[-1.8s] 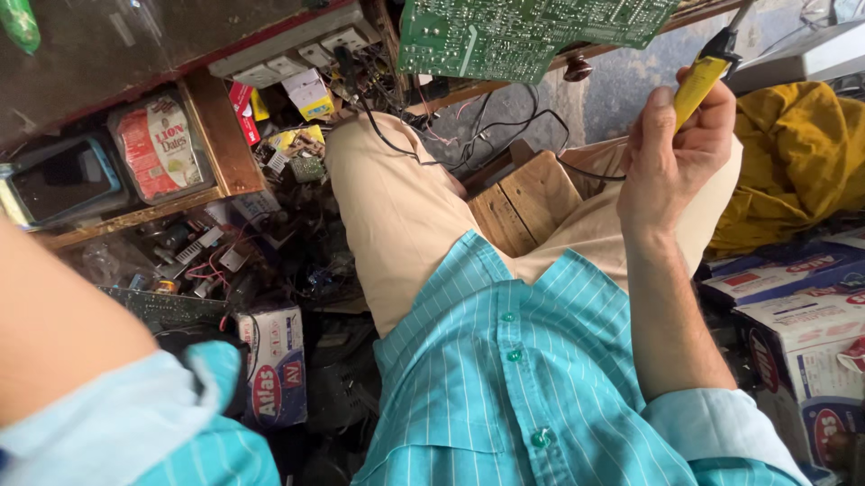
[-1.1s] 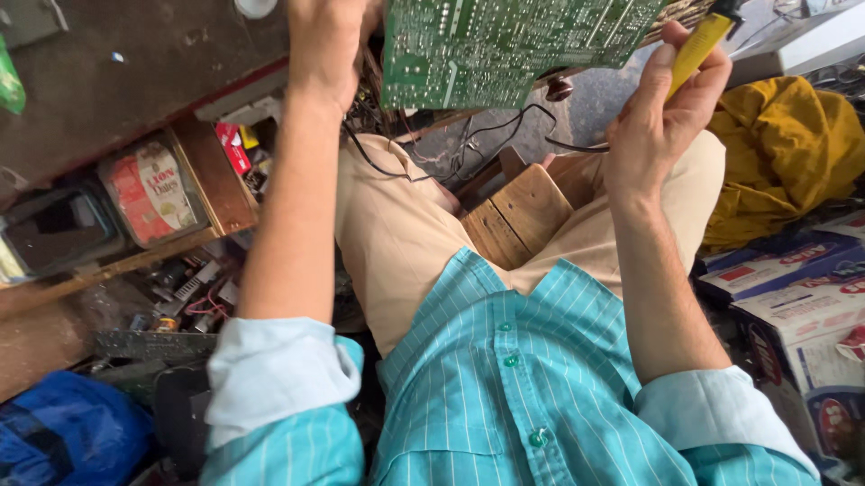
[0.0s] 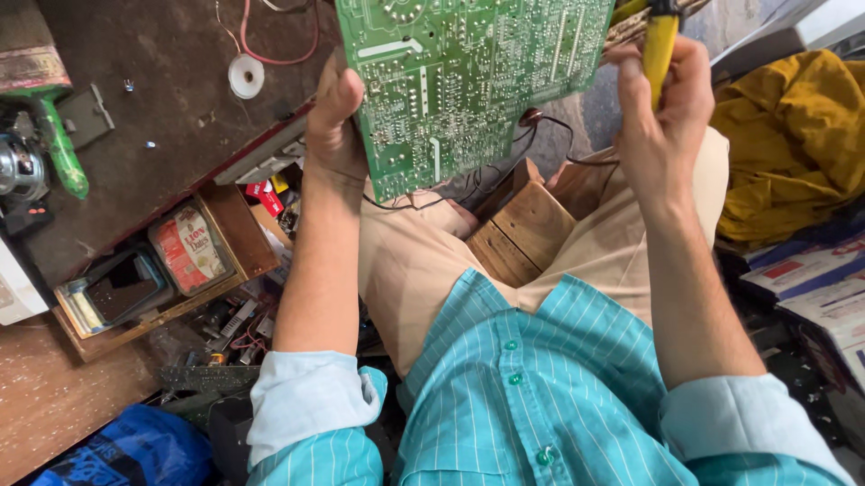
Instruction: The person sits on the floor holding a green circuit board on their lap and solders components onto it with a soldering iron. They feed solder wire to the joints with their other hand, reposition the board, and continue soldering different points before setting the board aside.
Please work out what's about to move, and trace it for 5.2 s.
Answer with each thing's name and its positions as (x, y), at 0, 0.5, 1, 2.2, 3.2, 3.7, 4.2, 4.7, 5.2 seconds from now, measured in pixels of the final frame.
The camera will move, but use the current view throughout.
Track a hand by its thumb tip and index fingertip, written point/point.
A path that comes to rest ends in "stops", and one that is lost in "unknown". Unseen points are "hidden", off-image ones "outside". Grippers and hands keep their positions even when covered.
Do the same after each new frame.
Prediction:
green circuit board: (470, 65) (478, 74) (476, 74) (483, 71) (480, 72) (479, 71) (479, 71) (487, 68) (489, 65)
yellow-handled soldering iron: (661, 32) (643, 131) (581, 146) (572, 137) (532, 156) (565, 157) (545, 160) (565, 144) (620, 104)
left hand: (346, 81)/(394, 33) (364, 87)/(400, 42) (359, 79)/(400, 33) (363, 80)/(410, 38) (362, 71)/(404, 46) (356, 59)/(408, 30) (358, 51)/(404, 33) (365, 10)/(399, 1) (355, 1)/outside
right hand: (634, 62)/(639, 61) (631, 149)/(661, 132) (590, 172)/(604, 145) (584, 157)/(590, 131) (545, 179)/(540, 157) (576, 181)/(580, 153) (557, 184)/(558, 159) (583, 168)/(579, 142) (574, 136)/(590, 133)

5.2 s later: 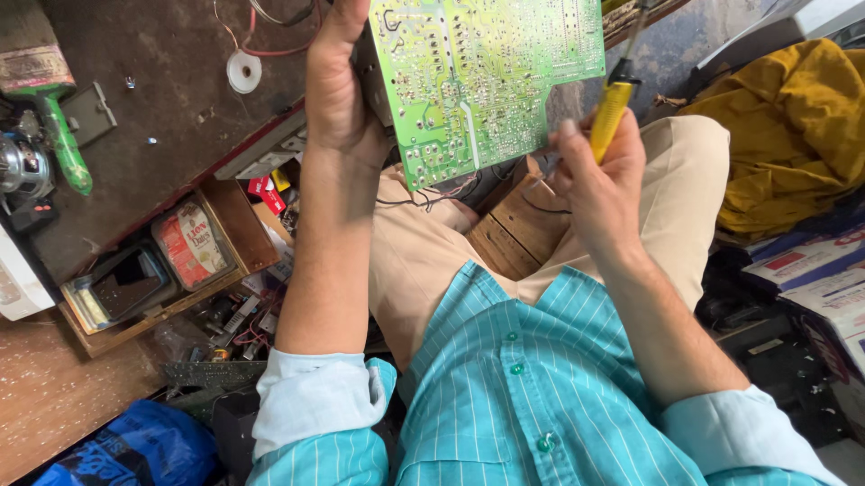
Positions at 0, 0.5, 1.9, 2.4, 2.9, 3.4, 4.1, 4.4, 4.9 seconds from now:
yellow-handled soldering iron: (616, 94) (591, 94) (599, 89) (607, 89) (612, 92) (595, 99) (586, 153) (571, 158) (563, 158)
left hand: outside (323, 14)/(369, 5) (392, 53)/(412, 45) (397, 35)/(422, 27) (397, 26)/(425, 17) (333, 10)/(417, 0) (354, 1)/outside (370, 1)/(417, 1) outside
right hand: (571, 127)/(586, 124) (544, 130)/(560, 120) (549, 137)/(561, 121) (558, 136)/(569, 122) (557, 137)/(574, 122) (544, 138)/(561, 126) (593, 175)/(602, 149) (583, 181)/(585, 156) (576, 181)/(576, 155)

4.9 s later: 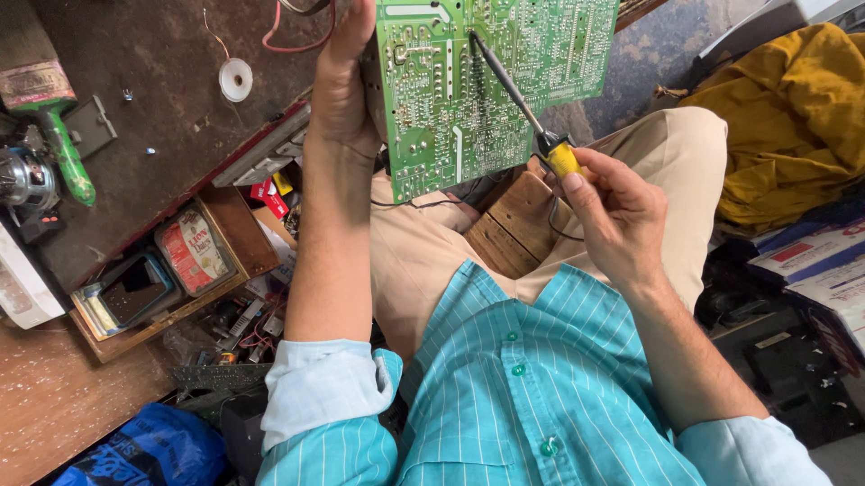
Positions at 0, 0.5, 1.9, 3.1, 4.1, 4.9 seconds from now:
yellow-handled soldering iron: (558, 155) (554, 160) (552, 164) (598, 138) (580, 139) (587, 133)
right hand: (572, 178)/(572, 151) (566, 186)/(566, 159) (566, 185)/(557, 162) (607, 168)/(620, 144) (597, 162)/(600, 133) (599, 161)/(608, 139)

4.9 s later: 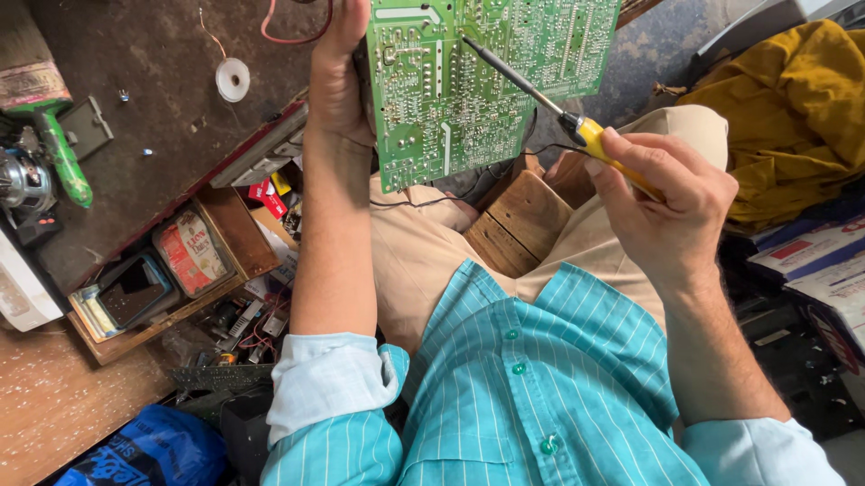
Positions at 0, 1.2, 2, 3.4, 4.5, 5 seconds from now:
green circuit board: (484, 55) (480, 64) (465, 46) (446, 58) (405, 89) (405, 89)
yellow-handled soldering iron: (587, 132) (565, 170) (643, 97) (675, 9) (728, 87) (788, 81)
left hand: (352, 1)/outside (342, 28)/(409, 15) (336, 8)/outside unknown
right hand: (598, 160)/(608, 138) (569, 204)/(581, 174) (619, 124)/(635, 97) (650, 34)/(646, 29) (758, 29)/(728, 17) (800, 51)/(781, 37)

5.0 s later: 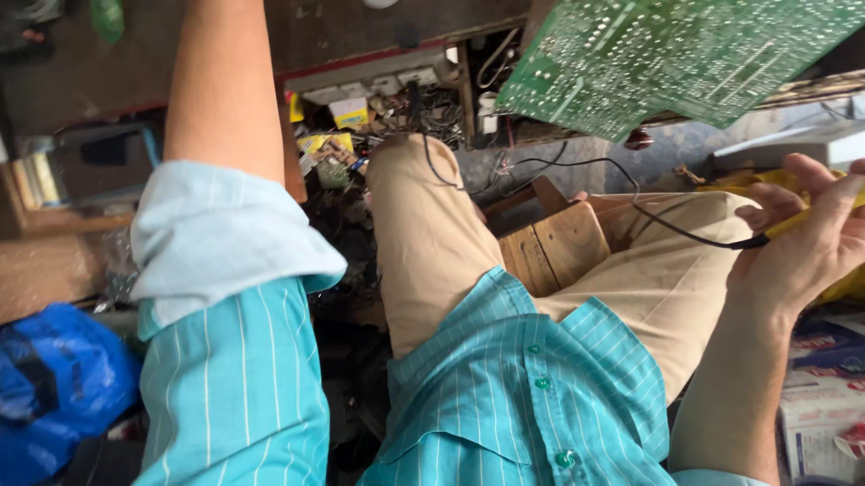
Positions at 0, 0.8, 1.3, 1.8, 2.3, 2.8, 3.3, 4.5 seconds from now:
yellow-handled soldering iron: (824, 212) (789, 146) (768, 117) (758, 129) (741, 129) (736, 129) (707, 129) (635, 140)
tangled silver solder wire: hidden (562, 175) (574, 229) (526, 236) (577, 176) (638, 135) (632, 130) hidden
right hand: (848, 191)/(832, 173) (697, 161)/(736, 149) (711, 98)/(692, 115) (701, 125)/(721, 120) (663, 148)/(696, 131) (662, 135)/(698, 124) (643, 135)/(668, 129) (627, 156)/(652, 133)

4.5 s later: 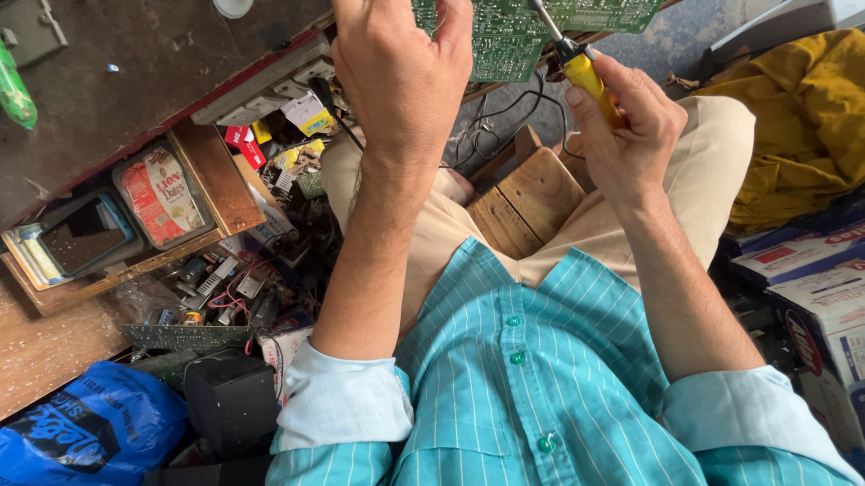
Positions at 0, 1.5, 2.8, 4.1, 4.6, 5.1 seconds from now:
yellow-handled soldering iron: (578, 68) (578, 65) (581, 66) (759, 76) (653, 50) (622, 54)
left hand: outside outside/(432, 1) outside unknown
right hand: (575, 87)/(593, 54) (576, 83)/(590, 51) (576, 86)/(595, 52) (743, 96)/(757, 74) (585, 67)/(616, 68) (566, 69)/(582, 73)

